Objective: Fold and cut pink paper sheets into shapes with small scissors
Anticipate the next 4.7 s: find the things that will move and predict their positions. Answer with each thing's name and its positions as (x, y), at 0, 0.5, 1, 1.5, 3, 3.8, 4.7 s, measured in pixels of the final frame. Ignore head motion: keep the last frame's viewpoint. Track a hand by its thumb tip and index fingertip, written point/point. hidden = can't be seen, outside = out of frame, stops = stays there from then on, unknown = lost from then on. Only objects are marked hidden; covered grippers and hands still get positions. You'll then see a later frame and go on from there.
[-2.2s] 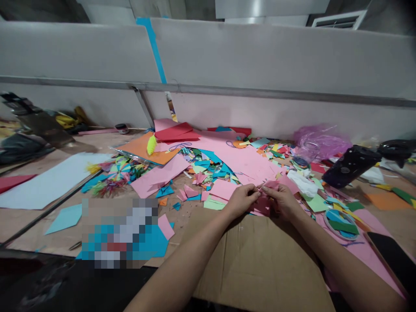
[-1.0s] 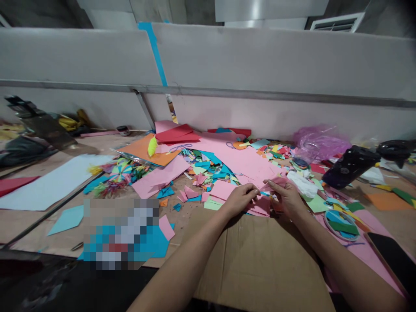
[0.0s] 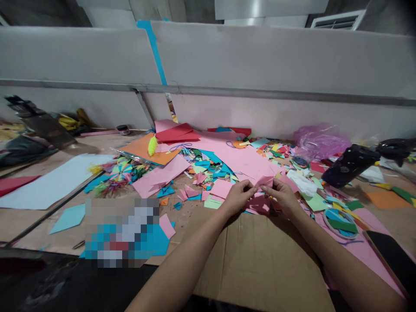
small scissors: hidden hidden hidden (272, 198) (265, 184) stops

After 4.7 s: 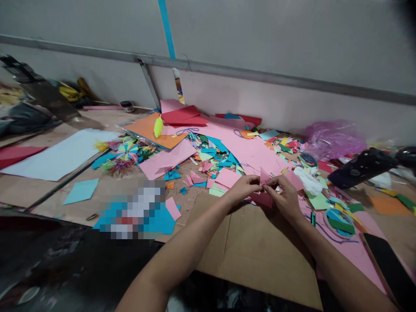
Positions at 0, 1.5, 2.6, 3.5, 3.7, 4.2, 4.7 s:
small scissors: (273, 181) (273, 180) (273, 178) (272, 179) (272, 179) (272, 183) (274, 190)
left hand: (265, 189)/(266, 186) (269, 183)/(263, 186) (263, 182)/(258, 187) (263, 181)/(260, 186) (262, 179)/(260, 185) (254, 170)/(251, 176) (261, 177)/(253, 182)
right hand: (265, 185)/(268, 187) (267, 183)/(267, 183) (266, 185)/(269, 188) (265, 184)/(265, 189) (265, 184)/(267, 189) (268, 182)/(266, 181) (265, 192)/(260, 190)

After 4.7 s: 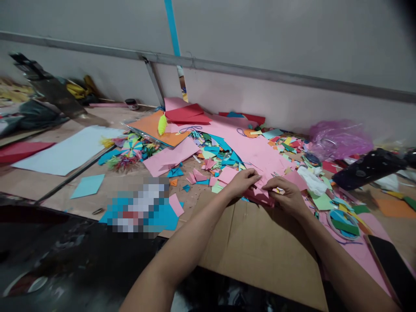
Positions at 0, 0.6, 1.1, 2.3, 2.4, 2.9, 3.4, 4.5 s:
small scissors: (277, 189) (276, 188) (275, 179) stops
left hand: (264, 176)/(256, 181) (266, 179)/(260, 183) (265, 178)/(260, 183) (267, 180)/(264, 184) stops
right hand: (269, 191)/(263, 189) (263, 190)/(262, 191) (266, 186)/(267, 187) (269, 183)/(270, 183) (269, 183)/(270, 187) (271, 182)/(271, 187) (271, 188)/(273, 188) (269, 184)/(272, 187)

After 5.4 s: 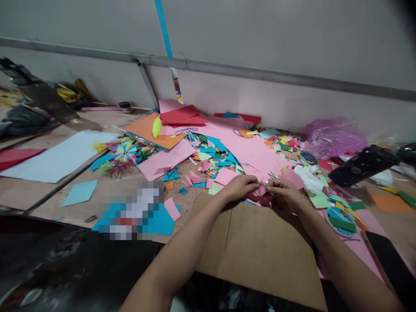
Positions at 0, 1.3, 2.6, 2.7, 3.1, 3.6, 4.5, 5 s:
right hand: (265, 188)/(268, 191) (264, 187)/(263, 187) (265, 185)/(268, 187) (264, 185)/(267, 187) (263, 186)/(266, 188) (266, 184)/(266, 188) (268, 182)/(265, 177) (267, 184)/(267, 184)

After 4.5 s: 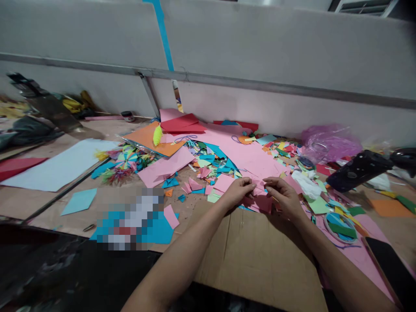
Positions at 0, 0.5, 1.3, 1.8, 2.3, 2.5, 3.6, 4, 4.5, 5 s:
small scissors: (268, 191) (273, 188) (276, 195) (272, 183) stops
left hand: (259, 185)/(253, 190) (262, 187)/(260, 192) (262, 187)/(261, 192) (265, 187)/(264, 193) (264, 185)/(263, 193) (263, 184)/(260, 193) (261, 188)/(260, 194) (261, 189)/(259, 195) (262, 188)/(259, 194) (262, 186)/(258, 191)
right hand: (266, 188)/(263, 183) (265, 189)/(265, 190) (267, 187)/(269, 182) (268, 186)/(268, 190) (267, 187)/(267, 192) (265, 187)/(265, 193) (266, 187)/(265, 189) (266, 187)/(265, 190) (266, 187)/(265, 190) (264, 189)/(265, 193)

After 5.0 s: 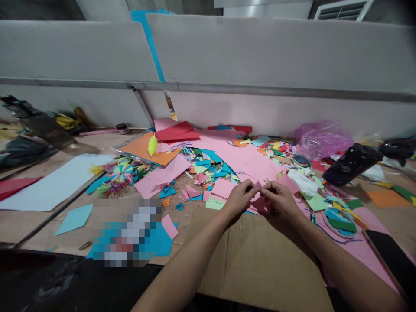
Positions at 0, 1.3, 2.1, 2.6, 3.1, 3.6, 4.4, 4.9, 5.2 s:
pink paper sheet with cutouts: (260, 199) (261, 202) (260, 200) (240, 195) (245, 196) (257, 179) (253, 181) (254, 193) (250, 190)
left hand: (258, 187)/(255, 193) (261, 193)/(258, 199) (258, 188)/(253, 194) (199, 163)/(201, 171) unknown
right hand: (260, 190)/(262, 194) (260, 191)/(262, 189) (262, 188)/(261, 186) (252, 205)/(250, 191) (259, 190)/(264, 194) (272, 178)/(272, 182) (266, 184)/(264, 178) (266, 186)/(263, 181) (261, 194)/(257, 189)

